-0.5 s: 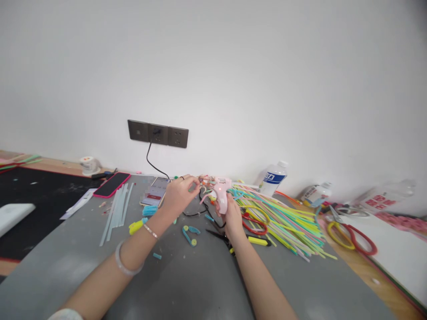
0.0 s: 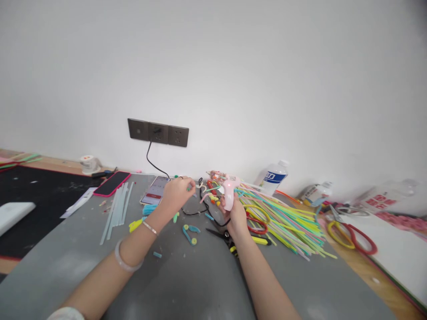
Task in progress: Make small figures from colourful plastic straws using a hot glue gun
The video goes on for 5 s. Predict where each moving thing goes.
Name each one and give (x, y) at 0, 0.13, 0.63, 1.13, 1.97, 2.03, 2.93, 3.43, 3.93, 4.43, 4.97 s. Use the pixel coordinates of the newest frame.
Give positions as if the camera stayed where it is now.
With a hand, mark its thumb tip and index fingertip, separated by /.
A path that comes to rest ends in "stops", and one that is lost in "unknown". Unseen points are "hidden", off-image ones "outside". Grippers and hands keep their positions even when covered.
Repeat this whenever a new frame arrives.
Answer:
pink hot glue gun: (228, 191) (227, 191) (225, 191) (225, 191) (225, 191) (227, 191) (227, 191) (218, 192) (214, 193) (213, 194) (225, 191)
left hand: (190, 188)/(193, 189) (185, 191)/(188, 193) (203, 184)/(202, 186) (207, 185)/(206, 186) (207, 183)/(204, 191) (206, 184)/(203, 191) (184, 190)/(185, 192) (201, 186)/(202, 187) (198, 187)/(201, 187) (197, 188)/(198, 188) (189, 192)/(187, 195)

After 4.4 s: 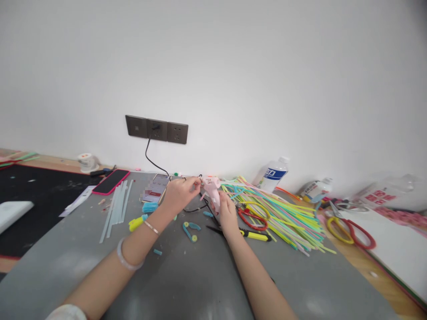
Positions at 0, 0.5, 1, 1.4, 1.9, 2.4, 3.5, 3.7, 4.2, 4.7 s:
pink hot glue gun: (212, 191) (224, 189) (223, 189) (221, 190) (221, 190) (216, 191) (214, 191) (217, 191) (212, 191) (211, 193)
left hand: (195, 186)/(197, 186) (188, 189)/(186, 193) (183, 190)/(184, 192) (185, 186)/(186, 186) (185, 187)/(187, 189) (197, 185)/(197, 186) stops
right hand: (219, 191)/(213, 200) (230, 188)/(222, 195) (228, 189)/(221, 196) (227, 189)/(220, 195) (227, 189)/(219, 196) (223, 190)/(216, 200) (221, 191)/(214, 201) (224, 190)/(216, 200) (220, 192)/(212, 199) (219, 192)/(211, 200)

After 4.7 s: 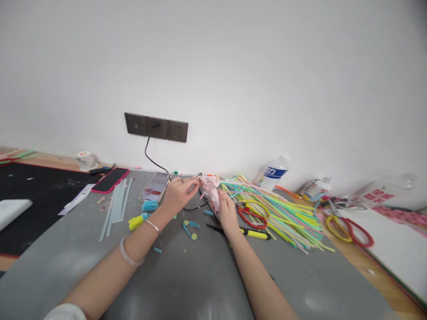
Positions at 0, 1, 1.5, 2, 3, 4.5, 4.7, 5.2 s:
pink hot glue gun: (211, 191) (221, 187) stops
left hand: (196, 185)/(198, 186) (186, 181)/(187, 181) (181, 195)/(183, 196) (183, 192)/(184, 192) (186, 189)/(186, 190) (189, 188)/(190, 191) (186, 184)/(188, 184) (184, 184)/(186, 182)
right hand: (220, 191)/(211, 199) (228, 187)/(219, 198) stops

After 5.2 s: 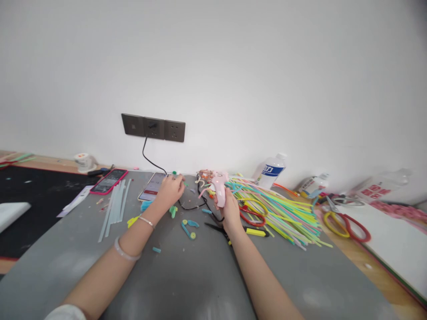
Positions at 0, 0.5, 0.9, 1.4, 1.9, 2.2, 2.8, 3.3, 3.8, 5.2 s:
pink hot glue gun: (219, 187) (219, 187) (219, 187) (219, 186) (218, 186) (220, 185) (220, 185) (228, 183) stops
left hand: (182, 184)/(185, 182) (189, 193)/(197, 193) (185, 188)/(190, 186) (182, 188)/(190, 184) (189, 184)/(193, 178) (189, 186)/(197, 180) (192, 171)/(194, 164) (187, 167)/(188, 162) (194, 171)/(192, 167) (192, 182)/(190, 179)
right hand: (226, 186)/(217, 195) (226, 186)/(217, 195) (225, 186)/(217, 194) (226, 186)/(218, 194) (225, 186)/(216, 193) (227, 185)/(217, 193) (227, 185)/(218, 192) (236, 185)/(225, 191) stops

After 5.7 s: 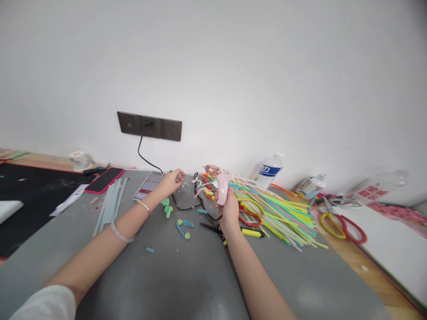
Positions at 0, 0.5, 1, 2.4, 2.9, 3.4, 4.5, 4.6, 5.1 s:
pink hot glue gun: (222, 184) (210, 180) (198, 187) (192, 207) stops
left hand: (182, 184)/(185, 178) (176, 168)/(174, 163) (177, 162)/(174, 158) (186, 168)/(185, 165) (185, 165)/(185, 164) (181, 164)/(180, 163) (180, 166)/(181, 164) (181, 166)/(180, 165) (174, 160)/(172, 161)
right hand: (230, 185)/(219, 192) (213, 189)/(211, 188) (207, 196)/(204, 193) (197, 209)/(201, 208) (195, 179)/(197, 177) (187, 172)/(188, 173) (183, 174)/(184, 175) (185, 175)/(184, 176) (194, 172)/(193, 174)

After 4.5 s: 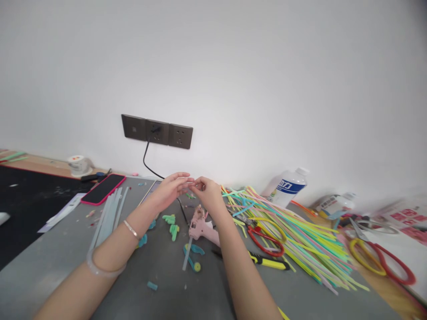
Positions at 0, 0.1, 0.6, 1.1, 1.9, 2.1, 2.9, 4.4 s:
left hand: (190, 178)/(189, 176) (190, 179)/(189, 177) (182, 172)/(180, 172) (187, 177)/(186, 179) (189, 181)/(188, 183) (191, 185)/(189, 185) (196, 193)/(193, 188) (198, 179)/(196, 184)
right hand: (192, 187)/(192, 188) (193, 187)/(193, 189) (204, 184)/(202, 186) (201, 188)/(201, 188) (200, 185)/(200, 186) (202, 188)/(199, 185) (197, 189)/(196, 188) (209, 178)/(205, 178)

